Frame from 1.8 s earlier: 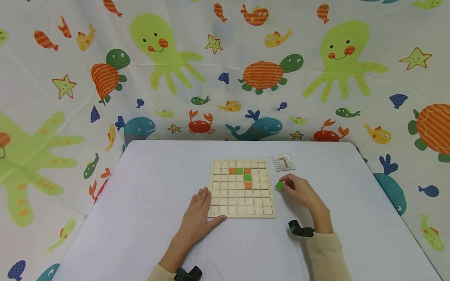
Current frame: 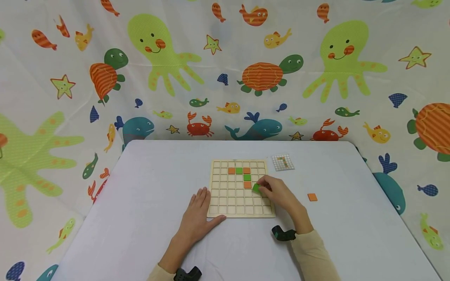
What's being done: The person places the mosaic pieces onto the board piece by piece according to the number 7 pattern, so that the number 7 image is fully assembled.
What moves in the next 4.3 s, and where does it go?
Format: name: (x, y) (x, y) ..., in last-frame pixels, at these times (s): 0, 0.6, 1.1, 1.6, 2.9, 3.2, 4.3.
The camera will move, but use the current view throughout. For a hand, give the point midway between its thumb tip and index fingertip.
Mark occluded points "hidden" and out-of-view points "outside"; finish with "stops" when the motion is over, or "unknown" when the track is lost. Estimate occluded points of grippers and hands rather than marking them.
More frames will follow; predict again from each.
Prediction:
green square mosaic tile: (256, 188) (250, 190) stops
right hand: (254, 188) (247, 190) (245, 192) (245, 193) (252, 189) (254, 187) (276, 180)

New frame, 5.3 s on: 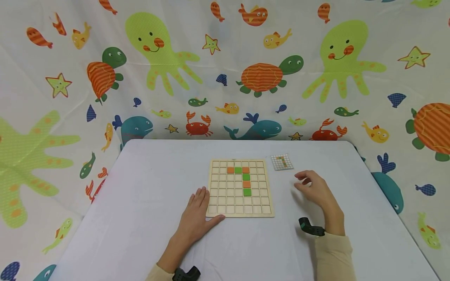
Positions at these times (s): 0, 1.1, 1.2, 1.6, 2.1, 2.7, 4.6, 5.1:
orange square mosaic tile: hidden hidden hidden (310, 195) (311, 195) (311, 194) (283, 187) (275, 187)
right hand: (293, 181) (303, 192) (303, 194) (305, 197) (305, 198) (308, 198) (281, 189) (273, 188)

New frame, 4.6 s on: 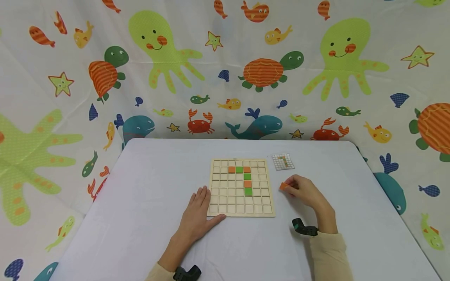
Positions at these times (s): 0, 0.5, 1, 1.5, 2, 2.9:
orange square mosaic tile: (284, 187) (276, 187) (268, 188) (258, 191) (252, 195) (249, 200)
right hand: (282, 189) (274, 188) (264, 190) (255, 193) (248, 196) (246, 201)

